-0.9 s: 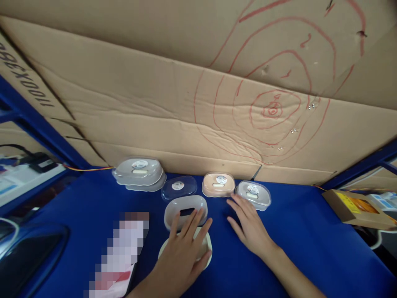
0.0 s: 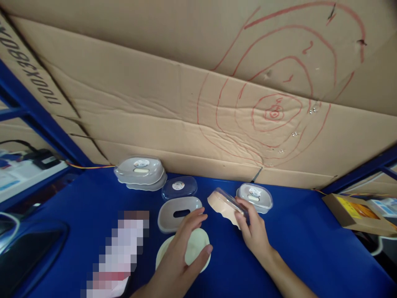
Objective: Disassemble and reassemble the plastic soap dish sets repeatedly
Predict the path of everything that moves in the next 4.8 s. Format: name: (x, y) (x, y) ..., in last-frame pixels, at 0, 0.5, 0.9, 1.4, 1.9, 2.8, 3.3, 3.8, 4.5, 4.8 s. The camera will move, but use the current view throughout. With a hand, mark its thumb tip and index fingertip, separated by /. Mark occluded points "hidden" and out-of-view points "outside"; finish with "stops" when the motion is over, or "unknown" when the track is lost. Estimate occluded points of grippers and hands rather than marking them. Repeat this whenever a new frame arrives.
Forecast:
clear plastic lid with sticker: (230, 201) (214, 225) (214, 225) (225, 215) (223, 206) (220, 188) stops
peach slotted soap tray: (226, 208) (209, 239) (208, 237) (211, 249) (210, 261) (216, 252) (241, 219) (229, 216) (229, 212) (229, 212)
cream soap dish base: hidden hidden hidden hidden hidden hidden (241, 255) (247, 276) (249, 265) (249, 265)
left hand: (205, 243)/(206, 218) (210, 258)/(194, 206) (207, 247)/(197, 207) (209, 254)/(200, 214) (211, 277)/(208, 223) (203, 256)/(205, 223) (216, 285)/(210, 223) (225, 288)/(228, 257) outside/(232, 256) (222, 283)/(226, 239)
right hand: (237, 212)/(237, 201) (232, 250)/(225, 221) (225, 244)/(222, 220) (243, 219)/(234, 207) (233, 218)/(226, 211) (218, 288)/(211, 231) (244, 230)/(234, 209) (231, 226)/(226, 213) (254, 208)/(257, 189) (252, 207)/(256, 189)

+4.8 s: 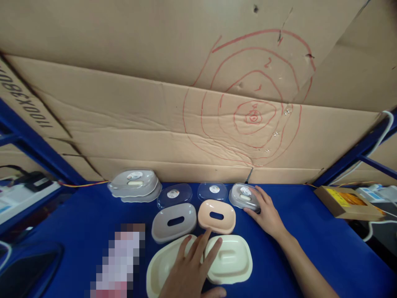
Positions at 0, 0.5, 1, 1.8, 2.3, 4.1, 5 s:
clear plastic lid with sticker: (245, 195) (235, 198) (208, 237) (242, 192) stops
gray slotted soap tray: (244, 199) (233, 204) (204, 246) (209, 247) (209, 249) (252, 213) (252, 213)
cream soap dish base: hidden hidden hidden hidden hidden (274, 264) (273, 251)
left hand: (221, 287)/(222, 241) (209, 268)/(216, 250) (211, 271)/(202, 223) (200, 247)/(205, 228) (206, 268)/(207, 223) outside/(226, 285) (193, 231)/(195, 236)
right hand: (246, 207)/(249, 189) (238, 216)/(243, 192) (223, 266)/(216, 227) (250, 202)/(247, 191) outside/(208, 234) (289, 289)/(259, 250) (273, 269)/(256, 245)

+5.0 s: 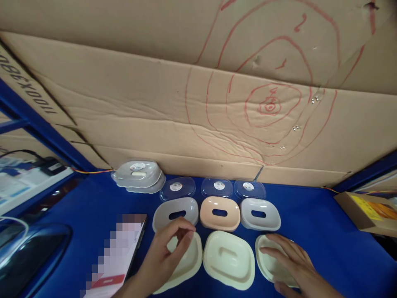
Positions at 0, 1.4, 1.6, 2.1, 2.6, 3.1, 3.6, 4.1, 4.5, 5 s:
clear plastic lid with sticker: (177, 189) (177, 189) (177, 189) (177, 189) (177, 189) (177, 189) (183, 203) (181, 225) (212, 255) (213, 249)
gray slotted soap tray: (176, 214) (176, 212) (181, 244) (215, 238) (212, 243) (214, 235) (219, 266) (210, 288) (216, 274) (218, 260)
cream soap dish base: (182, 260) (175, 264) (175, 275) (195, 237) (192, 238) hidden hidden hidden outside (222, 284)
left hand: (193, 232)/(194, 236) (169, 280)/(150, 245) (181, 273)/(155, 226) (208, 255)/(199, 211) (202, 252)/(196, 217) (180, 220)/(189, 206) (185, 213)/(185, 197) (177, 218)/(194, 210) (202, 274)/(225, 246) outside/(233, 257)
right hand: (279, 279)/(261, 251) (189, 230)/(186, 224) (207, 264)/(197, 253) (236, 263)/(226, 252) (226, 274)/(220, 252) (229, 265)/(226, 243) (230, 280)/(225, 255) outside/(221, 285) (242, 283)/(233, 259) (244, 257)/(238, 241)

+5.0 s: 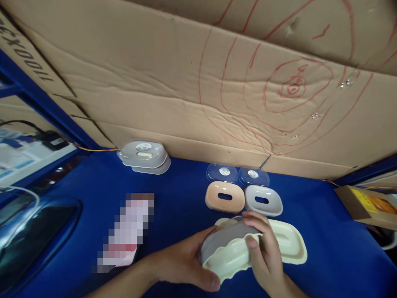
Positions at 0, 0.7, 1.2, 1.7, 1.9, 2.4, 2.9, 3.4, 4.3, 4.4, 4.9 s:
clear plastic lid with sticker: (222, 228) (226, 229) (225, 228) (233, 231) (236, 238) (227, 232) (230, 233) (228, 211) (226, 222) (226, 222) (222, 220)
gray slotted soap tray: (226, 238) (229, 247) (230, 239) (238, 246) (240, 258) (225, 250) (234, 251) (228, 221) (230, 241) (230, 242) (227, 237)
cream soap dish base: (231, 257) (239, 264) (240, 258) (244, 258) hidden hidden hidden (232, 245) (235, 244) stops
left hand: outside/(239, 236) (218, 236)/(238, 247) (221, 271)/(237, 219) (225, 291)/(231, 224) outside/(232, 232) (217, 262)/(222, 229) (217, 275)/(228, 228) (221, 257)/(219, 218) (218, 259)/(217, 221) (217, 262)/(215, 220) (216, 258)/(213, 214)
right hand: (251, 236)/(244, 222) (264, 225)/(250, 220) (261, 222)/(251, 215) (273, 222)/(248, 213) (276, 241)/(249, 222) (237, 297)/(241, 224) (254, 274)/(259, 220) (257, 249)/(259, 206) (250, 245)/(256, 207) (252, 241)/(255, 207) (248, 235)/(240, 208)

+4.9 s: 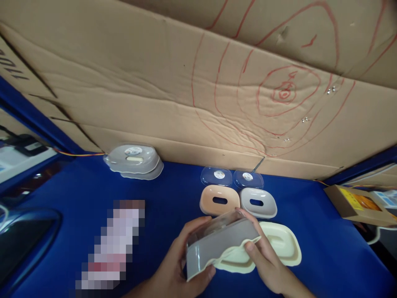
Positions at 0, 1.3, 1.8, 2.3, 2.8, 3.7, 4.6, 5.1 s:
clear plastic lid with sticker: (217, 227) (218, 242) (218, 241) (219, 245) (235, 231) hidden (178, 188) (178, 188)
gray slotted soap tray: (222, 244) (221, 264) (222, 260) (222, 266) (229, 245) hidden (179, 194) (179, 195)
left hand: (211, 267)/(208, 220) outside/(219, 234) outside/(219, 231) outside/(218, 237) (206, 246)/(204, 211) unknown

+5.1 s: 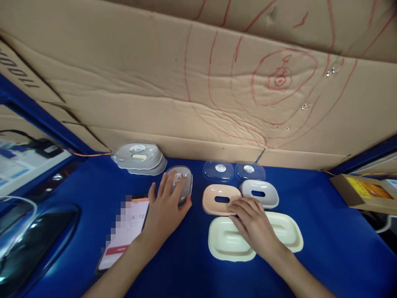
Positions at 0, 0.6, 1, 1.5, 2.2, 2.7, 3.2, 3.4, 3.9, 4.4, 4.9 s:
clear plastic lid with sticker: (180, 181) (176, 183) (176, 183) (176, 183) (176, 183) (176, 183) (176, 183) (179, 181) (177, 172) stops
gray slotted soap tray: (181, 187) (176, 188) (176, 188) (176, 188) (176, 188) (176, 188) (176, 188) (181, 186) (178, 177) stops
peach slotted soap tray: (221, 199) (233, 194) (231, 204) (229, 213) (225, 222) (225, 226) (230, 218) (228, 221) (226, 223) (217, 218) (210, 212)
cream soap dish base: (230, 239) (232, 236) (227, 222) (227, 229) (223, 233) hidden hidden hidden hidden hidden hidden
left hand: (187, 195)/(187, 178) (218, 261)/(227, 222) (219, 232)/(213, 204) (214, 223)/(210, 199) (212, 219)/(213, 201) (209, 216)/(211, 205) (192, 200)/(186, 179) (184, 194)/(178, 176) (171, 187)/(175, 173) (199, 199)/(218, 207) (193, 199)/(206, 198)
right hand: (232, 215)/(227, 210) (245, 207)/(240, 201) (253, 210)/(245, 205) (251, 215)/(242, 215) (246, 229)/(236, 228) (233, 270)/(227, 225) (240, 233)/(238, 214) (238, 235)/(234, 216) (236, 238)/(231, 219) (233, 237)/(219, 231) (247, 198)/(240, 187)

